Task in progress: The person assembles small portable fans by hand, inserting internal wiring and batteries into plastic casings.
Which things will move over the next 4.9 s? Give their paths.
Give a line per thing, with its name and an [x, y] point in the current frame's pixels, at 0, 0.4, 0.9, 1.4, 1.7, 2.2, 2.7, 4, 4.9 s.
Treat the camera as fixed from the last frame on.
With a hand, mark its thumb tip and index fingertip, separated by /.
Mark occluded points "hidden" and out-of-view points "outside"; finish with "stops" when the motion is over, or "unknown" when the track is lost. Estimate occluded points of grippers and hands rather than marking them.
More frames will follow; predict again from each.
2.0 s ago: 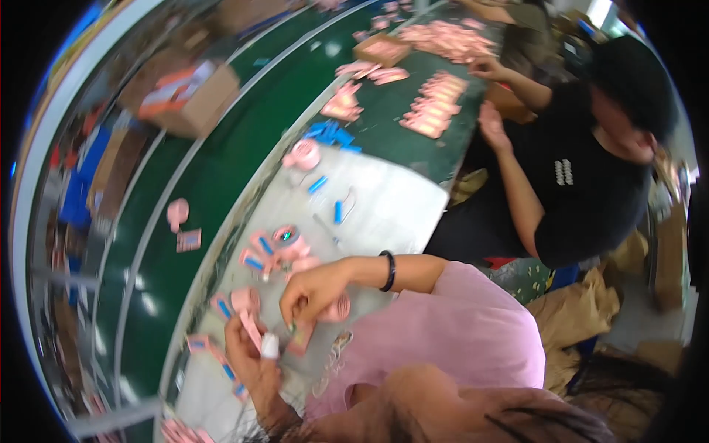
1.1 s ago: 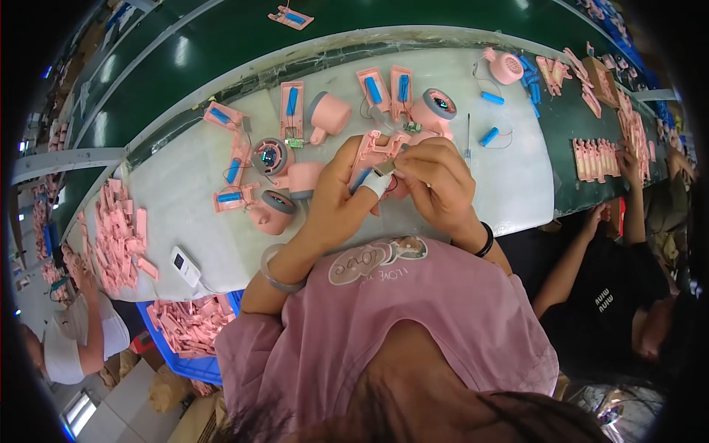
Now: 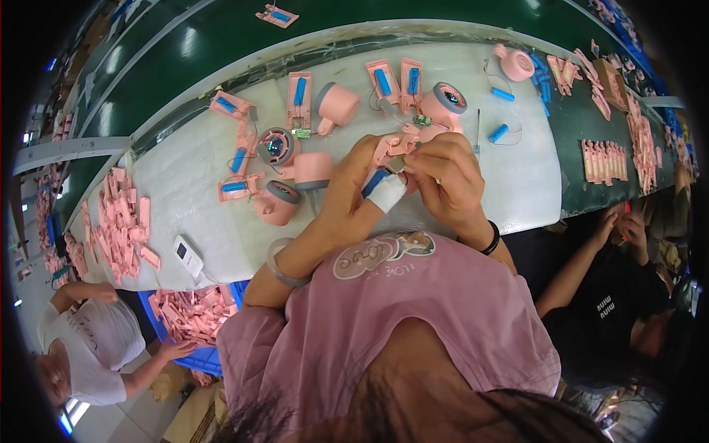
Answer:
pink fan handle casing with blue battery: [383, 162] [377, 158] [358, 166] [323, 164] [325, 161] [310, 133] [280, 15] [227, 34] [227, 34]
round pink fan head: hidden hidden [413, 175] [415, 122] [408, 121] [393, 109] [367, 23] outside outside
pink fan handle casing with blue battery: [229, 105] [229, 105] [229, 105] [229, 105] [229, 105] [229, 105] [229, 105] [211, 100] [332, 132]
round pink fan head: [277, 146] [277, 146] [277, 146] [277, 146] [277, 146] [277, 146] [277, 146] [277, 146] [424, 190]
left hand: [390, 174]/[403, 138] [397, 173]/[401, 144] [386, 168]/[396, 141] [328, 143]/[332, 133] [328, 145]/[333, 136] [328, 137]/[330, 125] [327, 44]/[320, 47] [226, 113]/[220, 93] [321, 158]/[336, 109]
right hand: [407, 170]/[411, 158] [407, 171]/[410, 159] [406, 166]/[412, 141] [392, 144]/[420, 85] [384, 146]/[410, 83] [381, 142]/[394, 82] [356, 49]/[370, 20] [365, 143]/[343, 121] [396, 178]/[396, 177]

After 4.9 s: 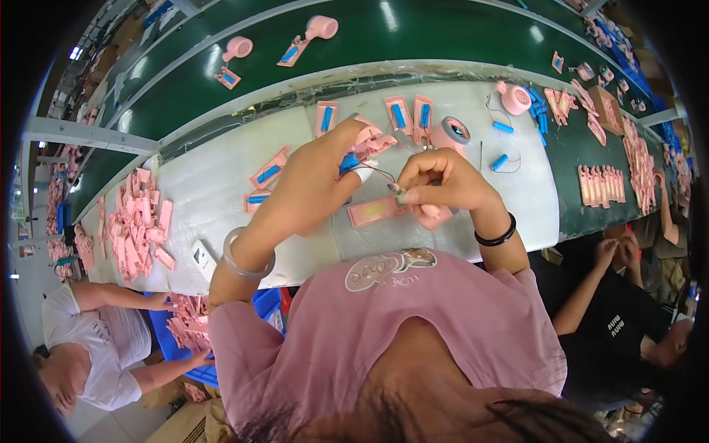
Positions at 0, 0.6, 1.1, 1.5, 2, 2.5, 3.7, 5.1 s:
pink fan handle casing with blue battery: [360, 151] [402, 164] [403, 167] [406, 171] [407, 173] [411, 163] [386, 121] [307, 39]
round pink fan head: [433, 210] [432, 167] [427, 193] [429, 197] hidden hidden [436, 122] [320, 28]
left hand: [346, 175]/[362, 135] [403, 179]/[409, 153] [402, 198]/[414, 162] [408, 201]/[422, 169] [417, 201]/[424, 171] [418, 189]/[424, 170] [363, 137]/[362, 131] [305, 68]/[313, 50]
right hand: [410, 196]/[409, 196] [428, 182]/[438, 173] [426, 189]/[428, 180] [426, 191]/[429, 184] [427, 190]/[431, 184] [425, 190]/[429, 184] [411, 150]/[425, 103] [421, 119]/[408, 90]

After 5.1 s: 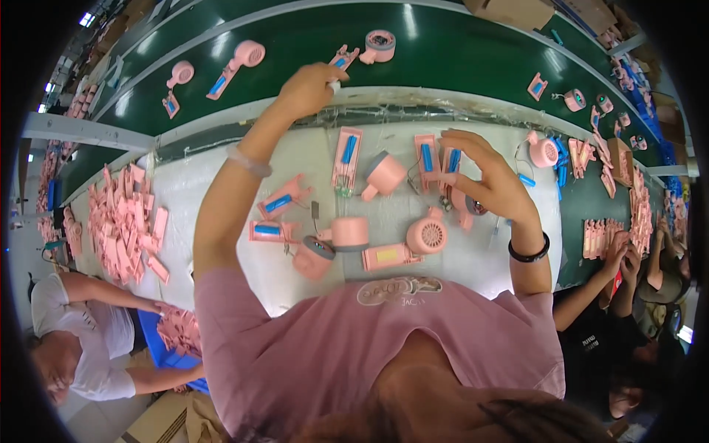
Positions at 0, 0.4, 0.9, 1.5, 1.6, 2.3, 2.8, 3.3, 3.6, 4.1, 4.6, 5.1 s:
pink fan handle casing with blue battery: [341, 61] [325, 106] stops
pink fan handle casing with blue battery: [348, 154] [341, 181] [356, 173] [379, 231] [385, 241] [405, 257] [406, 260] [406, 261] [407, 264] [407, 269] [407, 267] [414, 258]
round pink fan head: [385, 174] [378, 177] [390, 179] [430, 247] [431, 247] [427, 258] [426, 261] [426, 261] [424, 262] [427, 263] [424, 265] [415, 269]
left hand: [325, 82]/[336, 63] [327, 158]/[344, 154] [343, 178]/[348, 154] [385, 208]/[387, 171] [382, 209]/[391, 179] [403, 241]/[411, 204] [405, 247]/[413, 210] [407, 247]/[414, 212] [408, 251]/[415, 214] [420, 249]/[419, 209] [418, 251]/[419, 213] [412, 244]/[420, 217]
right hand: [450, 171]/[442, 137] [385, 203]/[371, 181] [373, 180]/[375, 167] [420, 217]/[418, 206] [433, 208]/[434, 198] [428, 229]/[431, 229] [429, 235]/[430, 233] [424, 233]/[428, 234] [426, 232]/[430, 231] [427, 236]/[432, 236] [425, 240]/[427, 238] [423, 241]/[425, 239]

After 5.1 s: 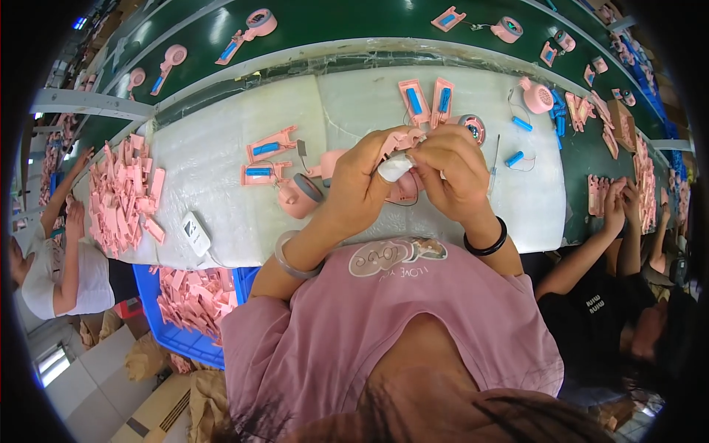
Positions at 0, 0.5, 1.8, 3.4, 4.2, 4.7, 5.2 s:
pink fan handle casing with blue battery: [397, 147] [396, 139] [324, 12] hidden hidden hidden hidden
round pink fan head: [407, 186] [433, 155] [364, 23] hidden hidden hidden hidden
pink fan handle casing with blue battery: [448, 19] [448, 19] [448, 19] [376, 155] [370, 140] [381, 158] [381, 155]
round pink fan head: [506, 29] [506, 29] [506, 29] [468, 188] [408, 175] [410, 188] [409, 182]
left hand: [402, 161]/[409, 135] [412, 157]/[411, 116] [329, 22]/[320, 26] [381, 157]/[382, 140] [383, 156]/[386, 126] [385, 174]/[398, 134] [387, 178]/[398, 135]
right hand: [414, 160]/[415, 152] [449, 126]/[414, 113] [354, 13]/[373, 15] [411, 166]/[416, 167] [414, 151]/[417, 141] [408, 168]/[409, 158] [407, 166]/[409, 155]

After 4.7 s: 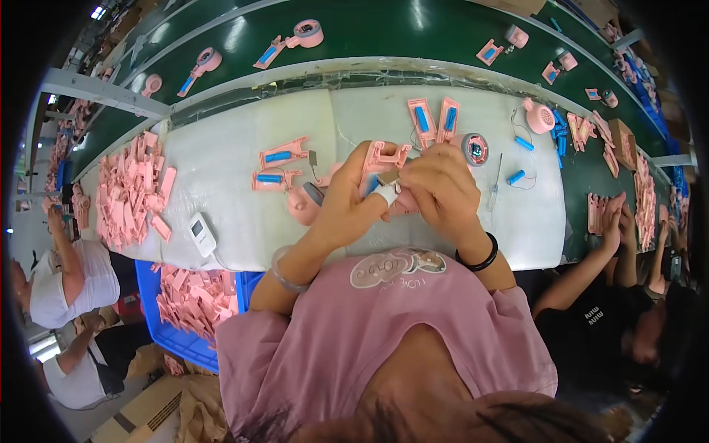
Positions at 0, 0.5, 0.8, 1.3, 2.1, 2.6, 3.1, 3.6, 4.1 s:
pink fan handle casing with blue battery: [379, 169] [379, 167] [378, 167] [381, 173] [384, 153] [333, 122] [324, 101] [319, 24] [311, 27]
round pink fan head: [407, 199] [405, 189] [404, 188] [400, 187] [393, 186] [401, 93] [373, 53] outside [282, 33]
round pink fan head: [516, 37] [516, 37] [516, 37] [516, 37] [516, 37] [516, 37] [516, 37] [516, 37] [451, 11]
left hand: [383, 185]/[397, 146] [386, 189]/[398, 147] [382, 188]/[394, 155] [401, 186]/[405, 153] [388, 168]/[397, 148] [350, 116]/[344, 105] [335, 95]/[334, 95] [327, 28]/[319, 33] [322, 31]/[308, 36]
right hand: [406, 180]/[407, 170] [405, 178]/[407, 167] [405, 177]/[405, 166] [409, 182]/[410, 171] [404, 170]/[405, 157] [410, 131]/[424, 89] [391, 116]/[403, 66] [364, 41]/[375, 24] [451, 38]/[442, 31]

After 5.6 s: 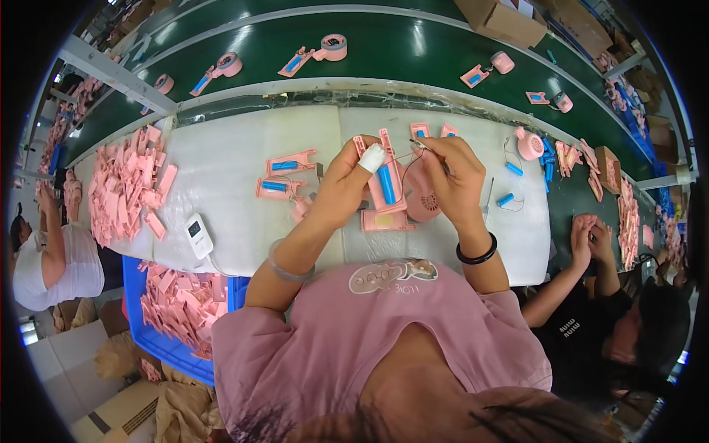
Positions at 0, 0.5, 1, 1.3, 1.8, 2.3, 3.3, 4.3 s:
pink fan handle casing with blue battery: [382, 174] [373, 177] [381, 183] [382, 184] [385, 187] [390, 180] [357, 155] [326, 57]
round pink fan head: [423, 190] [412, 197] [409, 206] [408, 205] [404, 204] [401, 203] [423, 132] [351, 33]
left hand: [377, 152]/[386, 150] [380, 180]/[386, 160] [390, 196]/[395, 167] [389, 198]/[397, 172] [400, 200]/[404, 173] [390, 187]/[398, 177] [358, 142]/[359, 139] [327, 54]/[322, 59]
right hand: [424, 155]/[423, 140] [409, 181]/[410, 176] [407, 194]/[404, 186] [406, 193]/[404, 185] [408, 189]/[408, 182] [402, 197]/[404, 187] [401, 155]/[419, 111] [377, 46]/[381, 33]

